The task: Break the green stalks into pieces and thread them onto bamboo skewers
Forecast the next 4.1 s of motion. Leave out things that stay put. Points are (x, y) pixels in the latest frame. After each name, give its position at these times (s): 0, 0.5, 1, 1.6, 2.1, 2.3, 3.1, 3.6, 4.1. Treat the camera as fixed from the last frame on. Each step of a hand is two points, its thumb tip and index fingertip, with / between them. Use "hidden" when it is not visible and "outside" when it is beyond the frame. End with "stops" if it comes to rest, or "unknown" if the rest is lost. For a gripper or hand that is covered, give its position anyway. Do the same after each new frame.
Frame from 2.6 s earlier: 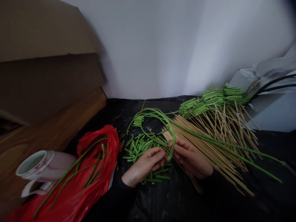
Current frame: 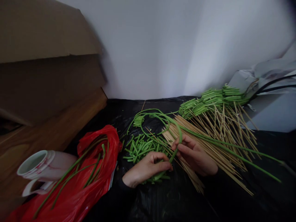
long curved green stalk: (171, 120) (173, 123) (170, 127) (182, 125) (180, 127) (179, 127) (186, 131) (184, 133) (184, 133)
handful of green stalk pieces: hidden (145, 154) (147, 157) (150, 160) (153, 164) (152, 162) (149, 156) (146, 154) (146, 157)
left hand: (173, 164)/(171, 169) (152, 141)/(150, 148) (172, 164)/(170, 168) (157, 146)/(156, 146) (164, 153)/(166, 162) (172, 167)/(169, 172) (154, 141)/(155, 146) (151, 139)/(152, 146) (149, 140)/(160, 138)
right hand: (178, 146)/(177, 145) (173, 158)/(176, 155) (170, 165)/(171, 160) (180, 154)/(182, 152) (174, 164)/(174, 161) (172, 164)/(171, 161) (181, 154)/(181, 156) (177, 158)/(177, 159) (177, 156)/(177, 158)

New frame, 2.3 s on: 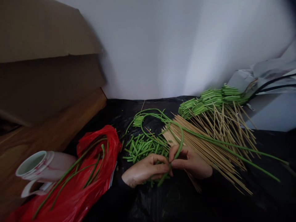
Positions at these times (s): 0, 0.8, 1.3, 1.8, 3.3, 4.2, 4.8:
long curved green stalk: (179, 127) (186, 131) (184, 132) (184, 133) (188, 137) (192, 151) (153, 138)
handful of green stalk pieces: (152, 162) (149, 156) (146, 154) (146, 157) (150, 172) (153, 173) (154, 173)
left hand: (172, 167)/(169, 172) (154, 141)/(154, 145) (151, 139)/(152, 146) (149, 140)/(160, 138) (167, 157)/(169, 163) (169, 160)/(164, 161) (169, 162)/(165, 164)
right hand: (172, 164)/(171, 161) (181, 154)/(181, 155) (177, 158)/(177, 158) (177, 156)/(177, 158) (177, 157)/(182, 157) (182, 139)/(178, 132) (170, 151)/(166, 149)

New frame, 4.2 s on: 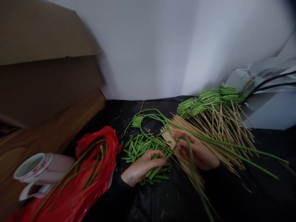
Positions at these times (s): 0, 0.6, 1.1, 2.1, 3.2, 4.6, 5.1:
long curved green stalk: (190, 151) (151, 139) (165, 128) (177, 139) (182, 135) (182, 145) (185, 135)
handful of green stalk pieces: (152, 173) (152, 174) (152, 166) (152, 176) (149, 158) (153, 178) (153, 176)
left hand: (167, 160)/(162, 161) (168, 162)/(164, 164) (162, 152)/(160, 154) (168, 163)/(165, 164) (153, 143)/(156, 145) (169, 162)/(166, 171) (167, 162)/(164, 165)
right hand: (180, 139)/(176, 131) (168, 152)/(165, 150) (173, 146)/(172, 148) (164, 167)/(166, 162) (167, 160)/(170, 157) (172, 173)/(175, 168) (179, 150)/(180, 151)

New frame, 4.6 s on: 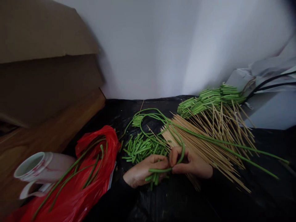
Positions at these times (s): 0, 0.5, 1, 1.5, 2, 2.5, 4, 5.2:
long curved green stalk: (183, 145) (185, 134) (194, 145) (190, 148) (184, 133) (196, 149) (182, 143) (185, 152)
handful of green stalk pieces: (154, 177) (154, 175) (148, 156) (152, 172) (154, 175) (152, 160) (154, 173) (155, 160)
left hand: (169, 162)/(166, 170) (167, 162)/(164, 164) (154, 143)/(153, 145) (165, 160)/(165, 159) (169, 165)/(166, 164) (158, 146)/(157, 147) (167, 162)/(164, 159) (159, 147)/(161, 147)
right hand: (172, 173)/(175, 168) (180, 150)/(181, 150) (165, 165)/(167, 161) (167, 170)/(169, 165) (174, 150)/(174, 149) (170, 150)/(171, 148) (177, 145)/(179, 146) (167, 157)/(171, 155)

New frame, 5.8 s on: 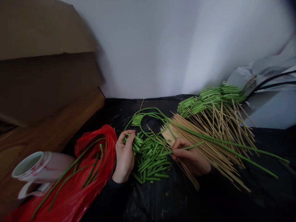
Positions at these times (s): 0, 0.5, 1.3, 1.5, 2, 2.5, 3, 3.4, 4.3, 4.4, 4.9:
long curved green stalk: (187, 148) (186, 148) (171, 151) (171, 152) (175, 146) (175, 157) (172, 154) (169, 153) (165, 162) (163, 163) (161, 162)
left hand: (136, 133)/(134, 133) (146, 138)/(148, 137) (167, 156)/(167, 167) (169, 158)/(168, 165) (164, 152)/(160, 155) (151, 139)/(152, 144) (169, 163)/(165, 164) (167, 161)/(164, 161) (158, 146)/(157, 154) (165, 153)/(160, 160) (165, 157)/(160, 164)
right hand: (173, 151)/(177, 153) (171, 152)/(174, 152) (173, 145)/(173, 147) (170, 148)/(170, 150) (172, 147)/(174, 148) (163, 163)/(165, 159) (171, 150)/(172, 150) (172, 148)/(174, 148) (163, 162)/(166, 168) (163, 163)/(165, 168) (163, 161)/(164, 165)

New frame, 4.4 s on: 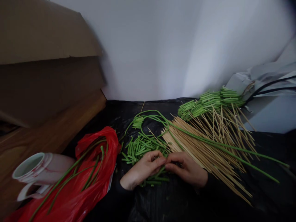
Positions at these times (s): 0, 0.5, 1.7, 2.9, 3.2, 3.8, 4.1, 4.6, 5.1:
long curved green stalk: (209, 143) (209, 143) (205, 139) (192, 119) (178, 110) (180, 117) (183, 118) (184, 118) (187, 121)
left hand: (166, 156)/(161, 163) (166, 159)/(161, 167) (154, 147)/(154, 149) (163, 155)/(166, 155) (170, 162)/(169, 163) (164, 153)/(167, 160) (159, 147)/(164, 163) (167, 158)/(168, 166) (152, 146)/(150, 147)
right hand: (164, 166)/(166, 171) (164, 164)/(165, 168) (203, 138)/(205, 141) (179, 107)/(175, 106) (176, 102)/(177, 104) (167, 134)/(166, 138) (173, 135)/(172, 138) (172, 138)/(171, 141) (170, 143)/(171, 143)

